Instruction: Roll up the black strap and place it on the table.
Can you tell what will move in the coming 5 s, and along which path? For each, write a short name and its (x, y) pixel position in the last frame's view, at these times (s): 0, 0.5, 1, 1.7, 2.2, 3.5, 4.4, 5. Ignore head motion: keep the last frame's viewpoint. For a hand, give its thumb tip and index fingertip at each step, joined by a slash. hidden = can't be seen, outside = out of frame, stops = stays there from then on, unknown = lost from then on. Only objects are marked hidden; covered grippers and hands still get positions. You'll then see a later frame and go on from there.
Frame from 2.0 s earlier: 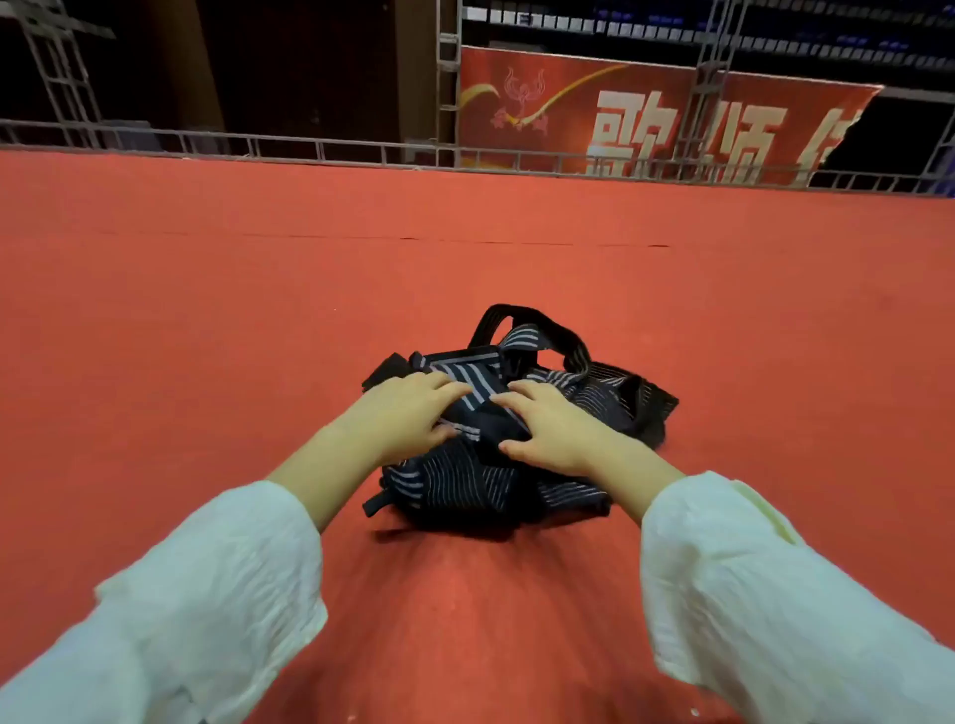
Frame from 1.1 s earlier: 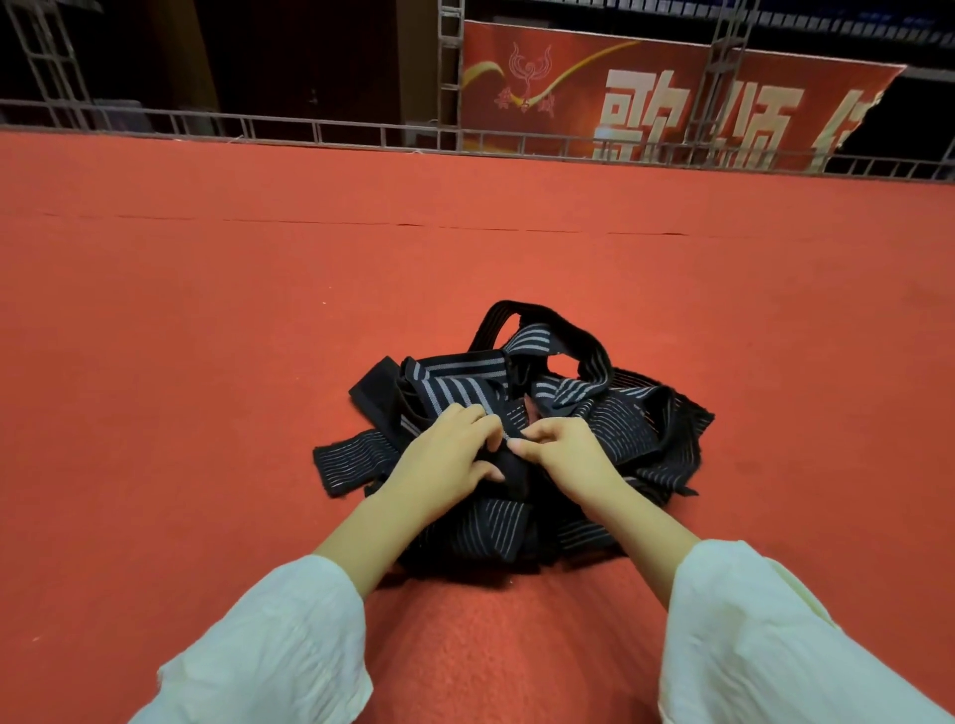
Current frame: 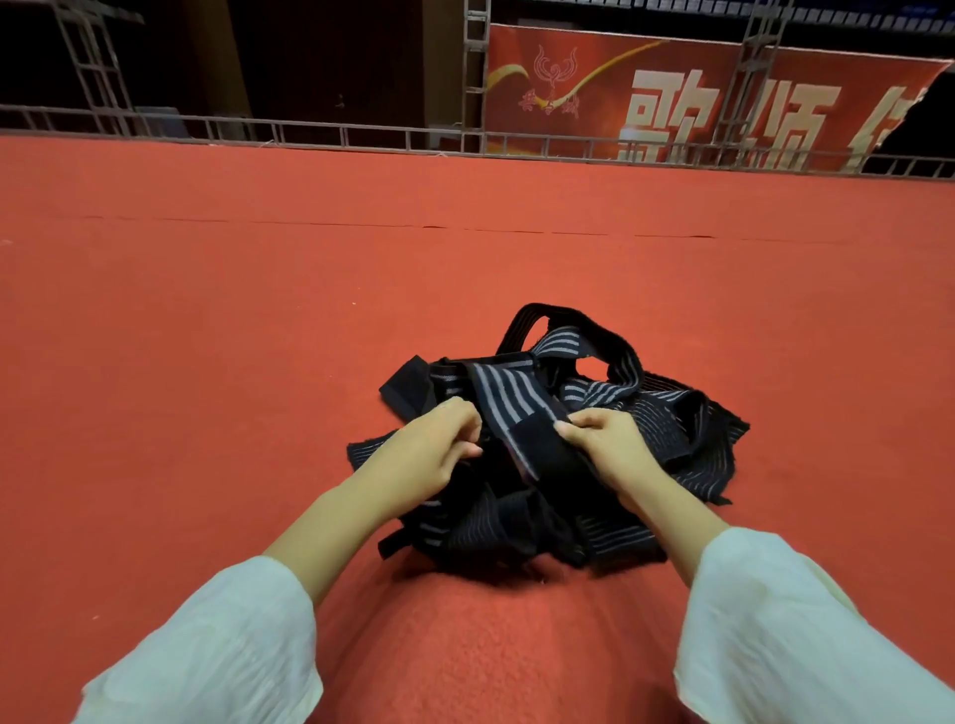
black strap with double grey center stripe: hidden (450, 439) (461, 466) (407, 456) (440, 454) (480, 542) hidden hidden
pile of black and grey striped straps: (549, 448) (565, 458) (564, 465) (556, 445) (571, 461) stops
left hand: (476, 443)/(471, 441) (455, 419)/(463, 419) (471, 421)/(478, 420) (404, 408)/(409, 413) (435, 406)/(437, 417) (370, 504)/(429, 459) (447, 286)/(469, 300) unknown
right hand: (552, 428)/(553, 431) (480, 437)/(491, 427) (520, 436)/(513, 456) (583, 411)/(572, 422) (446, 473)/(450, 452) (517, 452)/(517, 453) (442, 288)/(412, 350) unknown

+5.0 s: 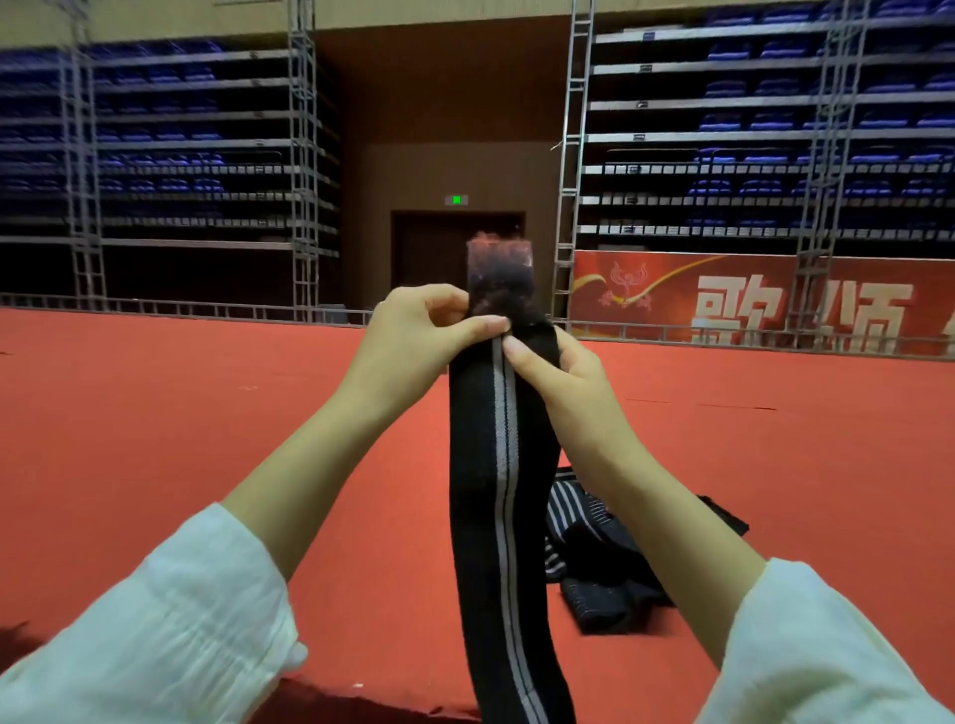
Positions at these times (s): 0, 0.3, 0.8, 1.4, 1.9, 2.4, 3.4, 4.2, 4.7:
black strap with double grey center stripe: (504, 515) (439, 618) (415, 644) (430, 651) (426, 656) (407, 662) (412, 578) stops
pile of black and grey striped straps: (619, 552) (619, 552) (619, 552) (619, 552) (619, 552) (619, 552) (619, 552) (597, 548) (595, 556)
left hand: (506, 318)/(486, 328) (445, 485)/(436, 497) (417, 550)/(414, 546) (422, 559)/(417, 536) (419, 558)/(416, 539) (418, 564)/(418, 547) (558, 518)/(556, 490) (627, 557)/(616, 537) (662, 504)/(643, 489)
right hand: (507, 341)/(490, 331) (443, 524)/(449, 502) (431, 598)/(429, 565) (431, 561)/(435, 558) (430, 564)/(438, 559) (467, 557)/(458, 537) (610, 538)/(608, 513) (658, 529)/(663, 506) (663, 548)/(654, 528)

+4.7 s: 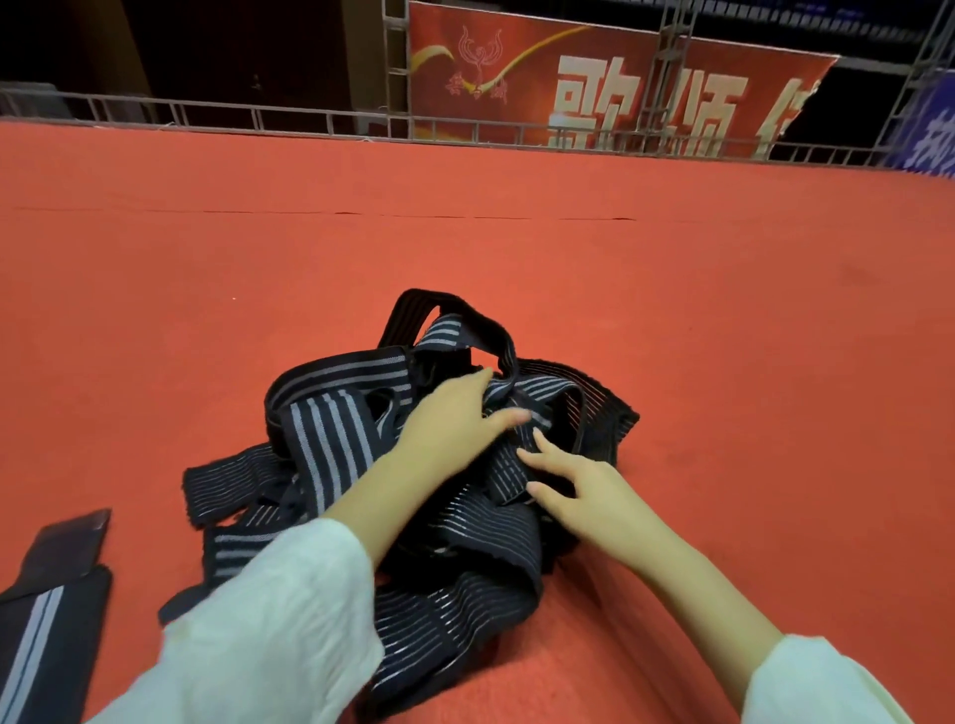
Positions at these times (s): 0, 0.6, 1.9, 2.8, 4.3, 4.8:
pile of black and grey striped straps: (425, 485) (418, 485) (411, 468) (394, 458) (389, 453) (385, 454)
left hand: (527, 407)/(497, 376) (435, 421)/(441, 417) (517, 638)/(518, 526) (282, 409)/(344, 374) (324, 351)/(308, 382) (317, 344)/(294, 377)
right hand: (527, 481)/(513, 443) (545, 445)/(530, 424) (546, 497)/(525, 453) (482, 512)/(463, 420) (481, 438)/(479, 379) (451, 460)/(452, 422)

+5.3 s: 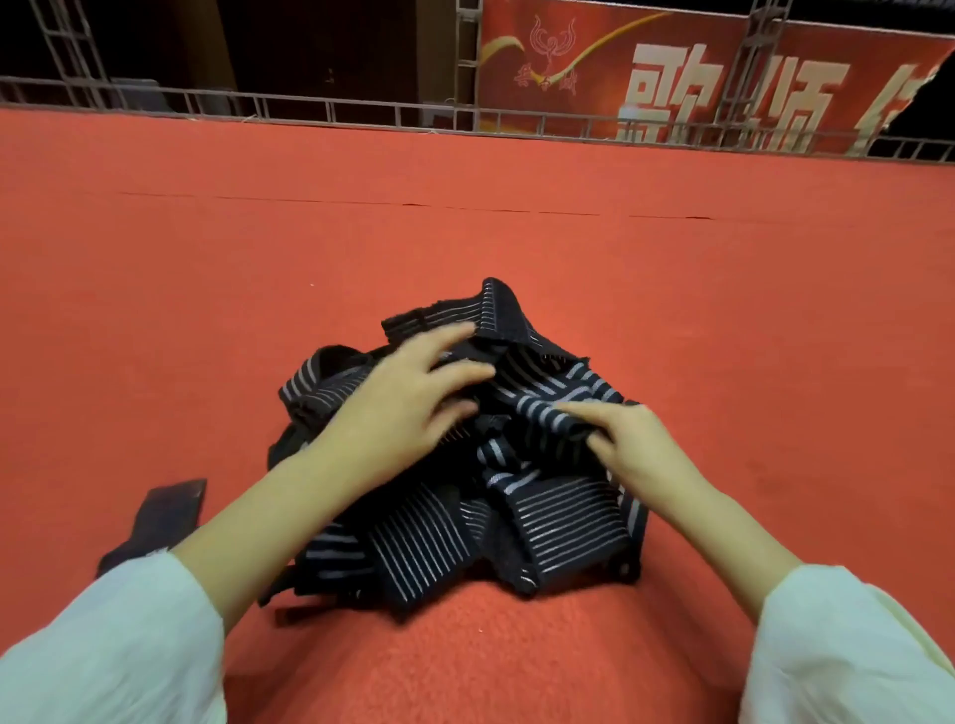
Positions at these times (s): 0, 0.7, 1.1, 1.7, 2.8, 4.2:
pile of black and grey striped straps: (463, 455) (460, 448) (456, 452) (449, 459) (469, 462) (476, 469)
left hand: (475, 407)/(491, 361) (394, 380)/(401, 368) unknown
right hand: (598, 435)/(553, 402) (683, 410)/(650, 382) unknown

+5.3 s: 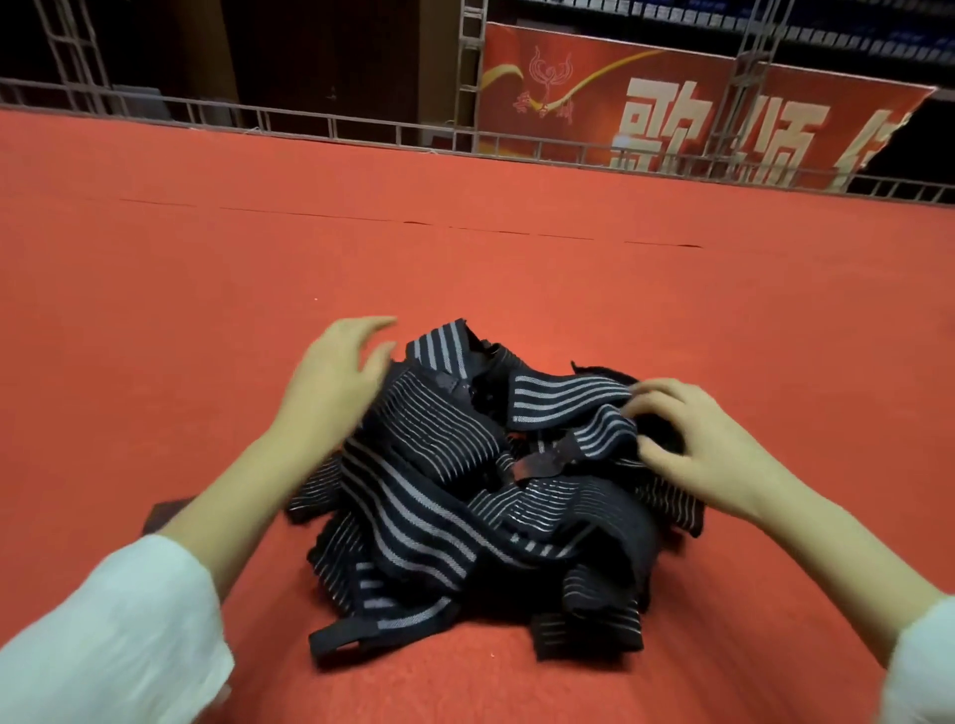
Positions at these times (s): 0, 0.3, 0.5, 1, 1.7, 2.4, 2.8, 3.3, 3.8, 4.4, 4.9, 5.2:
black strap with double grey center stripe: hidden hidden hidden hidden hidden (534, 391) (534, 391) (505, 390) (554, 375) (538, 359) (452, 363) (435, 376)
pile of black and grey striped straps: (492, 490) (507, 492) (493, 492) (482, 494) (501, 493) (496, 501) (505, 489) (485, 491) (481, 490) (500, 483) (512, 508) (510, 509)
left hand: (395, 341)/(393, 310) (445, 465)/(468, 440) (342, 444)/(388, 435) (353, 451)/(386, 434) (476, 374)/(479, 369) (398, 360)/(388, 363) (504, 417)/(495, 391) (403, 362)/(389, 368) (416, 366)/(399, 376) (542, 378)/(548, 341) (390, 332)/(411, 328) (366, 345)/(378, 346)
right hand: (627, 438)/(616, 413) (588, 479)/(575, 461) (653, 495)/(644, 484) (555, 406)/(545, 374) (571, 427)/(549, 409) (685, 442)/(652, 420) (569, 377)/(582, 357) (519, 412)/(527, 405) (564, 384)/(566, 380) (540, 353)/(537, 349) (513, 405)/(513, 364) (519, 425)/(517, 379)

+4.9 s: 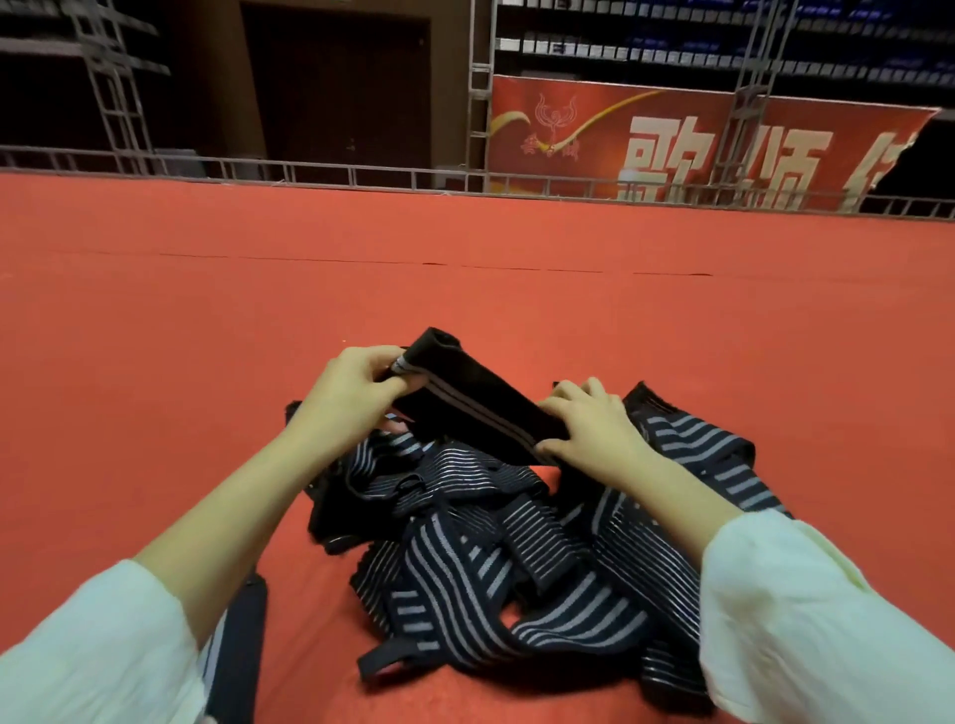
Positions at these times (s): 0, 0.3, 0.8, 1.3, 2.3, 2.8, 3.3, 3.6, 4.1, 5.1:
black strap with double grey center stripe: (475, 403) (459, 415) (526, 389) (552, 403) (372, 413) (410, 406) (416, 477) (381, 453) (319, 519) outside
pile of black and grey striped straps: (534, 537) (532, 539) (544, 560) stops
left hand: (420, 378)/(439, 375) (399, 390)/(410, 390) (559, 428)/(547, 375) (553, 404)/(550, 405) (361, 371)/(356, 359) (289, 325)/(413, 361) (349, 412)/(354, 394) (357, 356)/(342, 349) outside (7, 543)/(29, 536)
right hand: (531, 440)/(530, 401) (538, 458)/(534, 415) (539, 442)/(528, 406) (569, 433)/(563, 419) (551, 389)/(574, 341) (443, 414)/(441, 374) (493, 488)/(464, 453) (467, 483)/(451, 411) outside (106, 557)/(82, 528)

